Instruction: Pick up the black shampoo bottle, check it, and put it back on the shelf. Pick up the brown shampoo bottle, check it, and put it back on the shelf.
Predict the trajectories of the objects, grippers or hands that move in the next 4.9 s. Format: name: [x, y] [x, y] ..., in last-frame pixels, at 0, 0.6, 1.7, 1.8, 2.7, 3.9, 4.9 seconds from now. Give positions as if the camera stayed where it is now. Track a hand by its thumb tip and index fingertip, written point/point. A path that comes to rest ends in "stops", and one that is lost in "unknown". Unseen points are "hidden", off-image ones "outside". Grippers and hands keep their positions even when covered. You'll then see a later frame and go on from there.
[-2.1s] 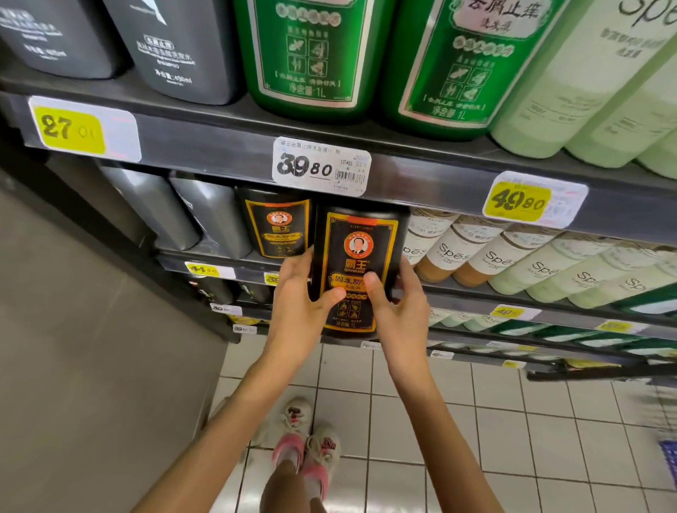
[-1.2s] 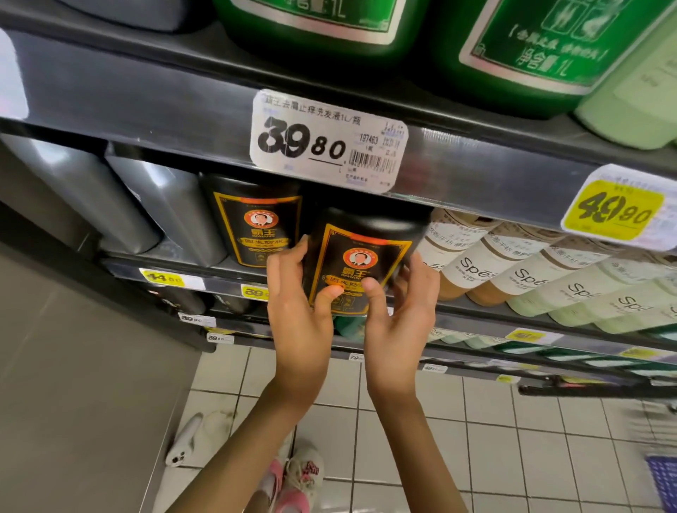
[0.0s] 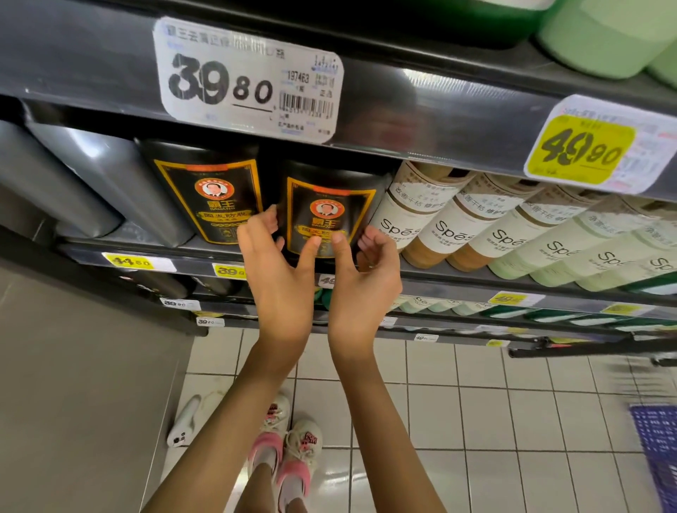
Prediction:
brown Spes pump bottle: [406, 213] [406, 213] [406, 221] [409, 236] outside outside outside
left hand: [315, 235]/[281, 208] [328, 228]/[280, 206] [317, 281]/[322, 269] [313, 288]/[319, 279] outside/[445, 393] outside outside
right hand: [336, 230]/[362, 226] [345, 251]/[365, 224] [396, 220]/[445, 185] [393, 245]/[445, 204] [638, 429]/[607, 397] outside outside/[648, 451]

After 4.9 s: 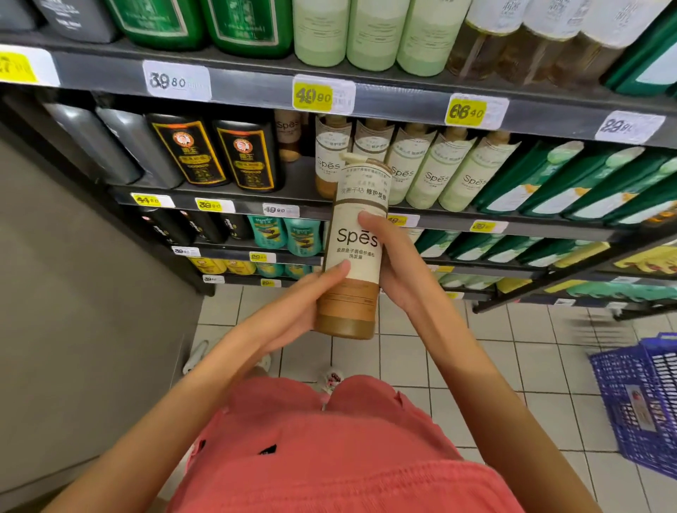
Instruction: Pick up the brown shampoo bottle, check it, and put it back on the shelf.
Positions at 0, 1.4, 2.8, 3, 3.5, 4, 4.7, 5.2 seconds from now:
brown Spes pump bottle: [355, 250] [317, 288] [299, 169] [299, 160] [297, 159] stops
left hand: [361, 271]/[366, 267] [310, 267]/[330, 285] [290, 204]/[289, 185] [278, 203]/[282, 177] [275, 199]/[277, 165] [259, 202]/[260, 181] [257, 214]/[259, 199] [268, 204]/[277, 195]
right hand: [353, 220]/[342, 215] [308, 258]/[315, 281] [282, 186]/[311, 175] [282, 173]/[314, 159] [281, 168]/[314, 157] [281, 172]/[315, 165] [290, 169]/[315, 166] [318, 133]/[338, 117]

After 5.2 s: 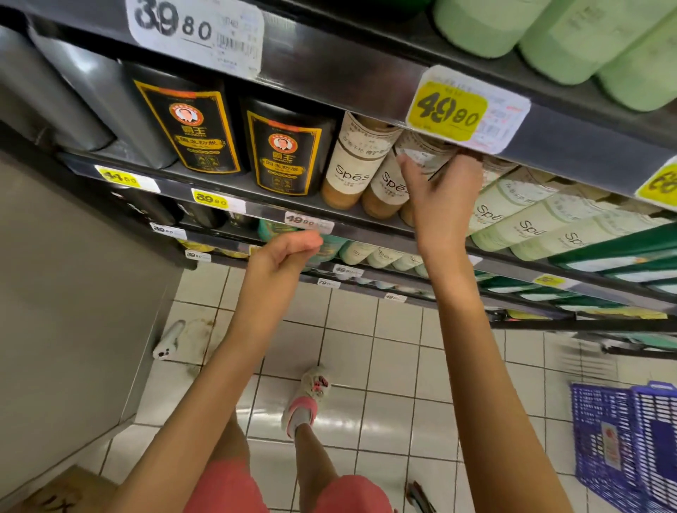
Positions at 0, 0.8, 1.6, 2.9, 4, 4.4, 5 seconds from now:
brown Spes pump bottle: [397, 180] [407, 198] [406, 372] [372, 356] [422, 368] [452, 435] [422, 345]
left hand: [311, 248]/[324, 234] [335, 295]/[353, 276] [437, 463]/[400, 401] [397, 410]/[359, 363] [399, 414]/[411, 341] [483, 438]/[466, 411] [420, 377]/[420, 340]
right hand: [405, 148]/[438, 127] [388, 210]/[444, 178] [446, 322]/[393, 300] [380, 324]/[372, 305] [415, 421]/[436, 339] [466, 398]/[419, 383] [416, 348]/[412, 326]

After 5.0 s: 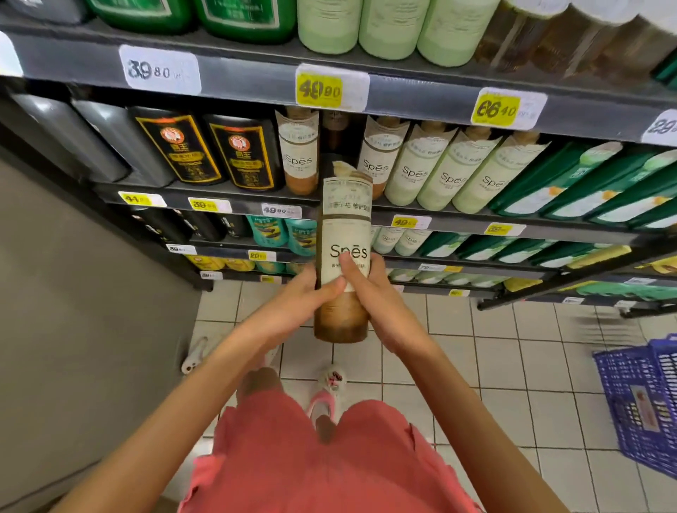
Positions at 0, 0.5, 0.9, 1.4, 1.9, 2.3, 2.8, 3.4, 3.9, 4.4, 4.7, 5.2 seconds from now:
brown Spes pump bottle: [344, 254] [335, 210] [340, 181] [339, 167] [338, 161] [339, 159] stops
brown Spes pump bottle: [379, 154] [379, 154] [379, 154] [379, 154] [379, 154] [379, 154] [379, 154] [373, 158] [376, 161] [380, 170] [378, 171] [380, 246]
left hand: [346, 277]/[347, 256] [328, 238]/[326, 200] [300, 209]/[308, 200] [277, 238]/[286, 231] [278, 250]/[287, 242] [275, 253]/[285, 242] [276, 253]/[286, 242] [293, 236]/[305, 226] [290, 239]/[301, 230] [302, 250]/[314, 241] [317, 250]/[329, 241] [385, 311]/[341, 250]
right hand: [339, 256]/[346, 252] [317, 221]/[335, 211] [320, 191]/[348, 178] [318, 178]/[357, 167] [316, 176]/[357, 168] [325, 175]/[358, 173] [328, 171]/[354, 171] [376, 131]/[399, 116] [367, 155]/[394, 133] [364, 175]/[410, 142] [364, 183]/[400, 156] [380, 224]/[392, 229]

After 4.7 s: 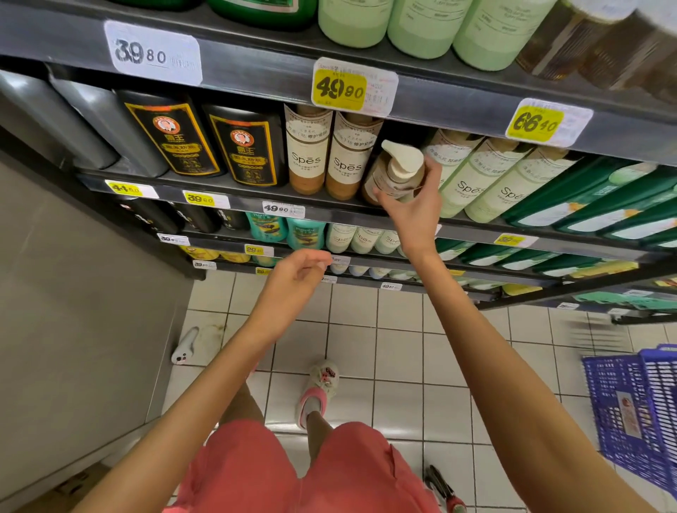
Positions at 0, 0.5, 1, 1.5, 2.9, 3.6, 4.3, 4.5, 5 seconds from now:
brown Spes pump bottle: [392, 176] [392, 262] [375, 283] [354, 276] [363, 289] [367, 315] [386, 248] [381, 227] [397, 181]
left hand: [323, 263]/[337, 254] [396, 336]/[350, 266] [372, 338]/[380, 320] [365, 324]/[357, 297] [354, 333]/[353, 276] [380, 297]/[381, 307] [348, 244]/[379, 239] [352, 225]/[372, 219] [312, 231]/[323, 221]
right hand: [377, 189]/[418, 162] [396, 242]/[407, 244] [403, 247]/[368, 238] [380, 260]/[365, 250] [365, 329]/[377, 268] [378, 284]/[361, 302] [360, 257]/[394, 241] [360, 236]/[384, 219] [372, 185]/[412, 172]

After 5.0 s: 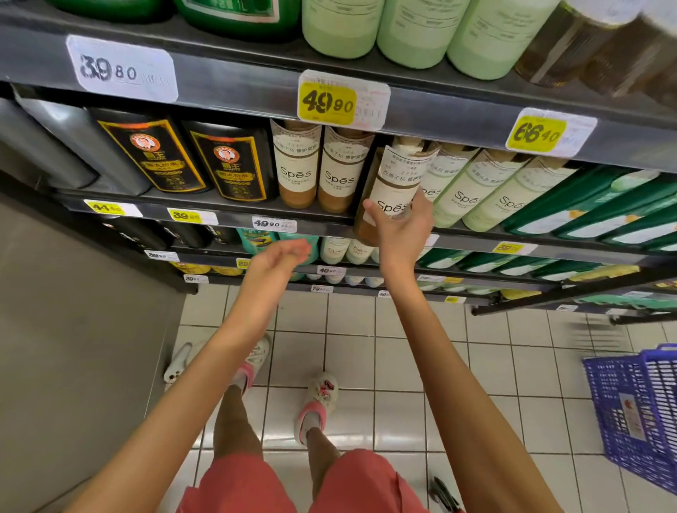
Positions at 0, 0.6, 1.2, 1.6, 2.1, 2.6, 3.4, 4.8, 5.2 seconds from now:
brown Spes pump bottle: [392, 194] [388, 182] stops
light green Spes pump bottle: [440, 175] [440, 175] [440, 175] [440, 175] [440, 175] [427, 185] [461, 287] [431, 342] [420, 336]
left hand: [305, 251]/[316, 241] [282, 262]/[298, 254] [288, 269]/[305, 258] [294, 272]/[311, 263] [317, 275]/[336, 268] [322, 282]/[336, 276] [405, 336]/[380, 299] [443, 433]/[430, 368] [417, 414]/[392, 351]
right hand: [367, 199]/[408, 184] [361, 190]/[403, 184] [364, 187]/[402, 185] [366, 186]/[395, 186] [438, 154]/[471, 136] [425, 176]/[451, 168] [464, 249]/[487, 245] [481, 285]/[421, 270] [446, 288]/[419, 272]

